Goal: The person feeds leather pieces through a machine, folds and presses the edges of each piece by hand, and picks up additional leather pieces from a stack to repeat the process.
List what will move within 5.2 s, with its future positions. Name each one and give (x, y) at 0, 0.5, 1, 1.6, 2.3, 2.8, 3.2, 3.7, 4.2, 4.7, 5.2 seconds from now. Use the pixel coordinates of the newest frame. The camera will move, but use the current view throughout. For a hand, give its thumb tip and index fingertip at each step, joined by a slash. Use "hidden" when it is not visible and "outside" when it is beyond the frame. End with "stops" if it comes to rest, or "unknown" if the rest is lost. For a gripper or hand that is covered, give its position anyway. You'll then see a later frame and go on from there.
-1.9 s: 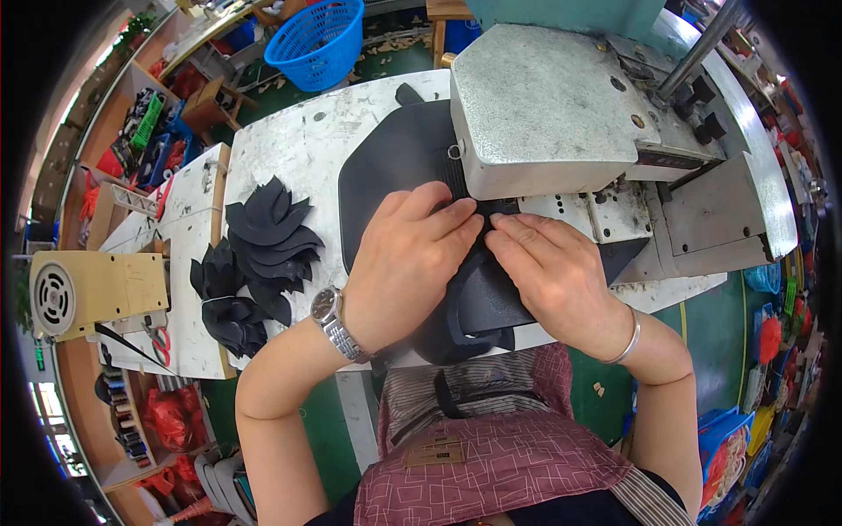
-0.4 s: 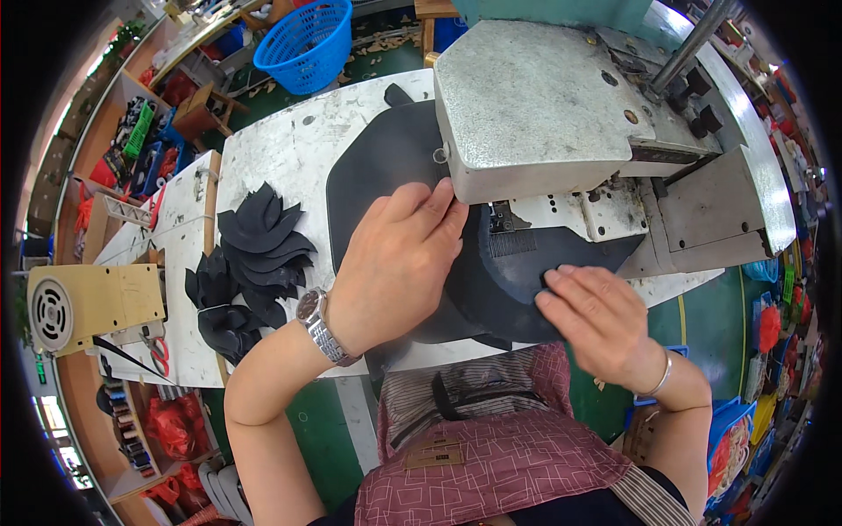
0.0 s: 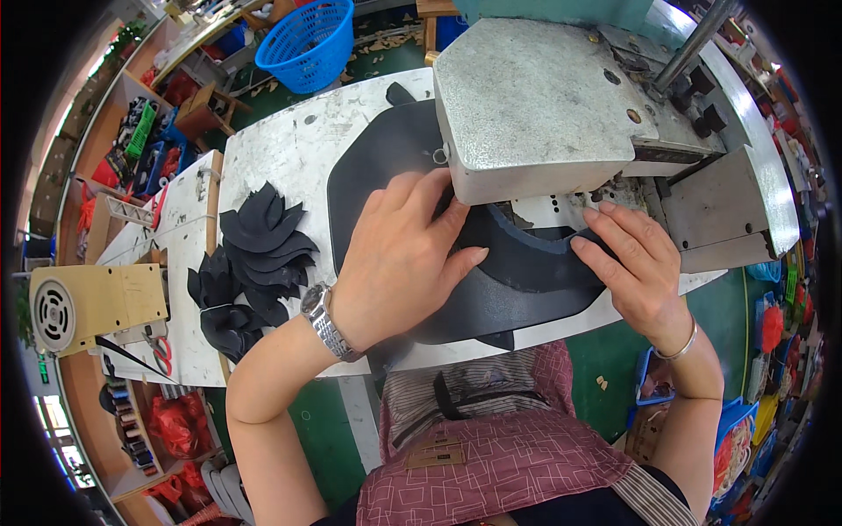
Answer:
curved black leather piece: (507, 258) (490, 235) (472, 223) (475, 222) (471, 222) (419, 141) (381, 145) (376, 235) (410, 227) (405, 225) (378, 341)
curved black leather piece: (254, 234) (254, 234) (254, 234) (254, 234) (254, 234) (254, 234) (254, 234) (254, 234) (254, 234) (261, 227) (214, 298)
left hand: (472, 255)/(464, 199) (453, 220)/(460, 171) (450, 183)/(451, 149) (457, 191)/(465, 150) (453, 240)/(464, 223) (456, 253)/(464, 208) (476, 244)/(463, 200) (451, 353)/(439, 299) (386, 325)/(384, 309) (268, 221)/(263, 218) (208, 296)/(211, 267)
right hand: (600, 267)/(584, 239) (591, 267)/(577, 241) (574, 275)/(561, 248) (528, 290)/(514, 264) (516, 288)/(502, 263) (516, 285)/(505, 260) (517, 279)/(505, 256) (483, 344)/(480, 326) (482, 332)/(464, 325) (469, 332)/(455, 323) (475, 409)/(469, 413)

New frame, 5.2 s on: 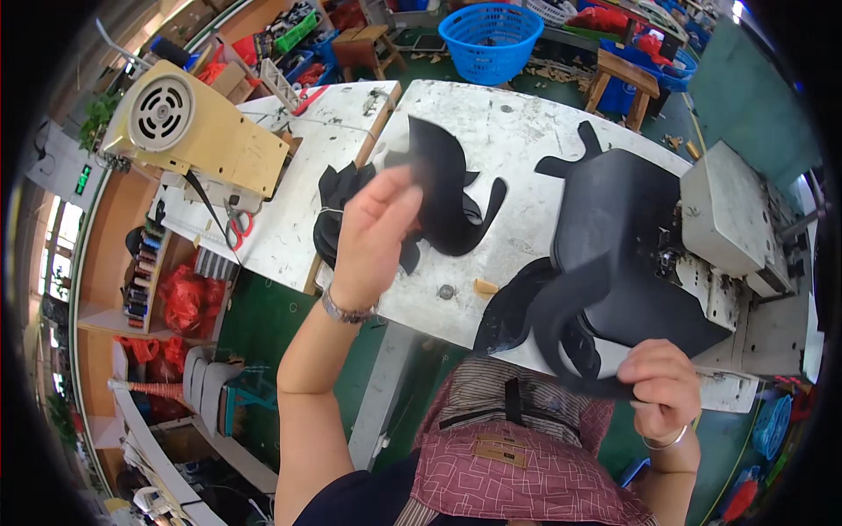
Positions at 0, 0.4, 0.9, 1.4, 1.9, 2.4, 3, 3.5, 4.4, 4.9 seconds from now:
curved black leather piece: (550, 316) (571, 329) (597, 346) stops
curved black leather piece: (445, 197) (520, 318) (538, 336) (542, 385) (548, 364) (556, 378) (565, 381) (559, 409) (578, 406) (574, 391)
left hand: (412, 193)/(427, 171) (482, 316)/(499, 290) (525, 332)/(486, 253) (510, 363)/(528, 355) (536, 385)/(547, 370) (521, 381)/(538, 380) (549, 402)/(562, 384) (545, 414)/(553, 403) (563, 416)/(556, 406) (557, 401)/(570, 384)
right hand: (614, 396)/(625, 391) (510, 323)/(522, 279) (526, 346)/(542, 331) (544, 388)/(545, 388) (552, 395)/(552, 385) (573, 397)/(570, 386) (562, 405)/(569, 402) (561, 409)/(566, 410) (577, 404)/(580, 408) (567, 401)/(570, 402)

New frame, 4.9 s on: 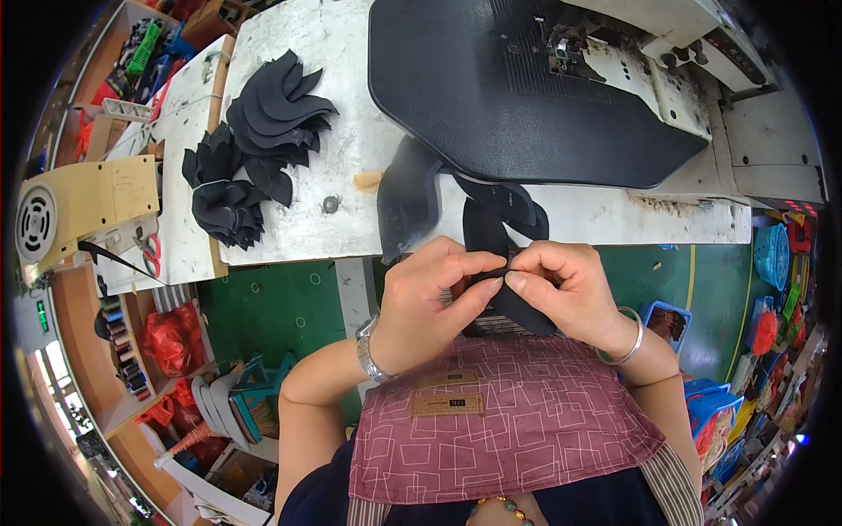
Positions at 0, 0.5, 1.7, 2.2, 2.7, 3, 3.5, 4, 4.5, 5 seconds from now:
curved black leather piece: (503, 200) (503, 200) (503, 200) (503, 200) (503, 200) (503, 200) (498, 200) (497, 207) (484, 256) (443, 256)
curved black leather piece: (503, 270) (509, 320) (500, 266) (495, 269) (471, 246) (466, 242) (194, 64) (275, 104) stops
left hand: (491, 287)/(496, 261) (503, 318)/(508, 305) (494, 276)/(491, 262) (483, 276)/(488, 239) (465, 256)/(470, 244) (475, 269)/(466, 264) (182, 90)/(171, 74) (289, 170)/(295, 148) (459, 218)/(475, 203) (414, 247)/(414, 208)
right hand: (504, 283)/(510, 283) (510, 302)/(524, 306) (506, 280)/(513, 274) (513, 270)/(511, 261) (492, 263)/(494, 244) (484, 252)/(490, 253) (533, 222)/(534, 205) (502, 202)/(515, 180) (505, 255)/(501, 253) (517, 279)/(500, 252)

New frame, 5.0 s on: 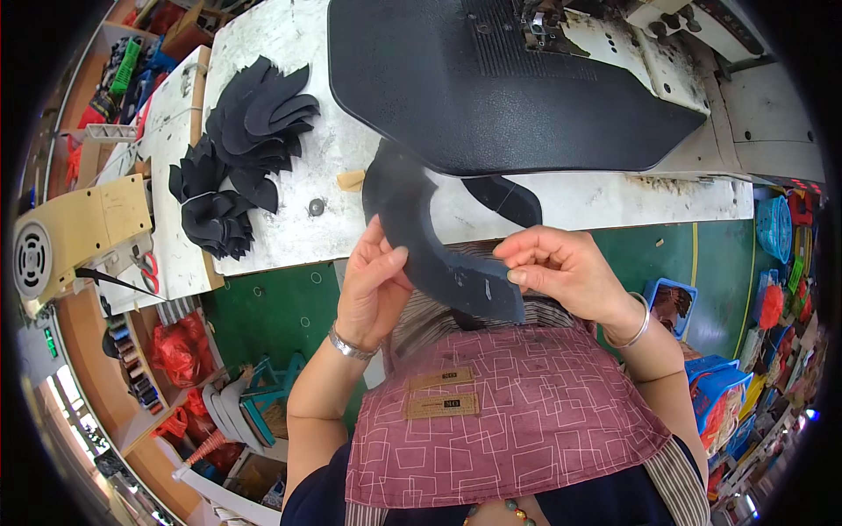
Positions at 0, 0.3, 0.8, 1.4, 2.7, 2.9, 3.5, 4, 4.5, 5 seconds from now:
curved black leather piece: (428, 256) (441, 268) (494, 265) (520, 124) (494, 129) (508, 123) (549, 101) (556, 72) (536, 59) (521, 50)
left hand: (400, 247)/(398, 206) (411, 323)/(431, 277) (456, 257)/(469, 248) (502, 179)/(510, 106) (491, 115)/(519, 49) (492, 120)/(511, 45) (505, 102)/(514, 33) (508, 71)/(501, 18) (482, 30)/outside (478, 6)/outside
right hand: (510, 273)/(490, 245) (501, 212)/(462, 219) (528, 241)/(518, 241) (559, 133)/(555, 98) (554, 115)/(542, 66) (555, 117)/(540, 68) (635, 170)/(628, 111) (661, 121)/(654, 87) (645, 124)/(638, 94) (609, 137)/(600, 108)

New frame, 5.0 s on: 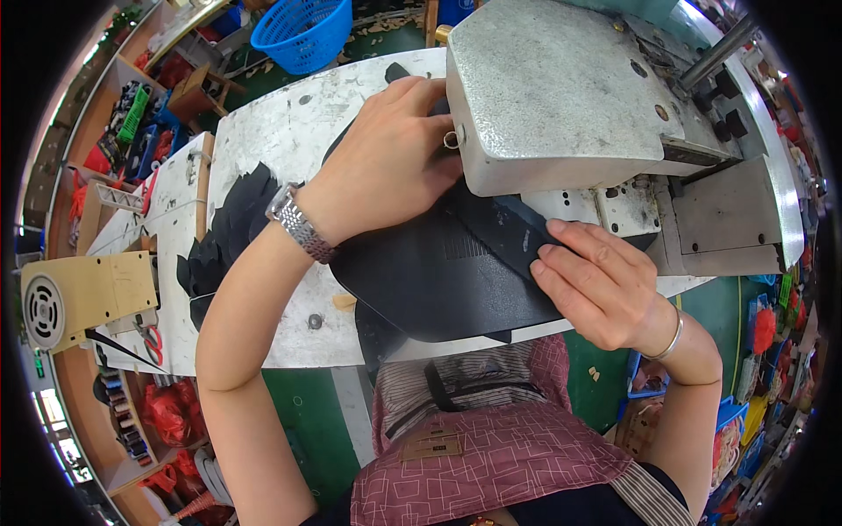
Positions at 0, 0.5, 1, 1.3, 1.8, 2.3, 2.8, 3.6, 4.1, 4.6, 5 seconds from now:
curved black leather piece: (484, 217) (473, 208) (472, 204) (433, 125) (385, 122) (360, 218) (241, 213) (238, 221) stops
curved black leather piece: (378, 335) (378, 335) (378, 335) (378, 335) (378, 335) (378, 335) (378, 335) (396, 332) (388, 326) (384, 334) (272, 367)
left hand: (451, 161)/(460, 132) (463, 162)/(465, 125) (458, 229)/(469, 202) (459, 226)/(466, 199) (465, 226)/(463, 187) (412, 316)/(426, 282) (215, 229)/(205, 203) (382, 242)/(389, 239) (361, 257)/(369, 257) (352, 271)/(361, 272) (254, 294)/(267, 307)
right hand: (558, 283)/(548, 265) (520, 291)/(507, 267) (519, 288)/(506, 261) (516, 282)/(509, 258) (522, 277)/(512, 249) (481, 356)/(466, 318) (469, 374)/(456, 361) (431, 341)/(432, 314) (442, 311)/(449, 320) (429, 319)/(424, 311) (445, 370)/(428, 362)

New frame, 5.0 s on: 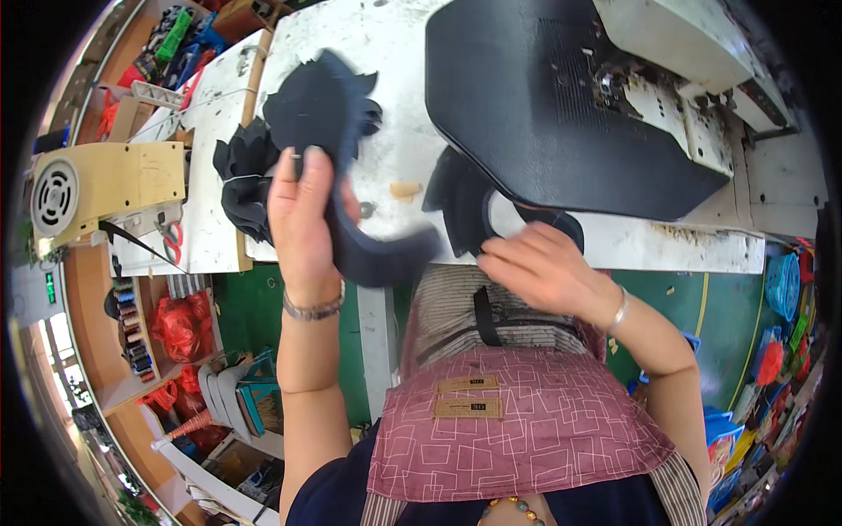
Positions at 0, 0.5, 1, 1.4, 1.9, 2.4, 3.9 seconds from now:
curved black leather piece: (335, 197) (605, 156) (593, 122) (579, 118) (601, 120) (622, 132) (625, 80)
left hand: (311, 147)/(324, 164) (538, 175)/(573, 119) (531, 158)/(574, 120) (536, 140)/(579, 105) (540, 133)/(582, 98) (561, 139)/(584, 85) (552, 62)/(558, 37)
right hand: (504, 278)/(489, 263) (591, 192)/(586, 162) (601, 171)/(596, 128) (604, 164)/(602, 120) (600, 183)/(598, 136) (629, 240)/(630, 187) (661, 185)/(655, 157)

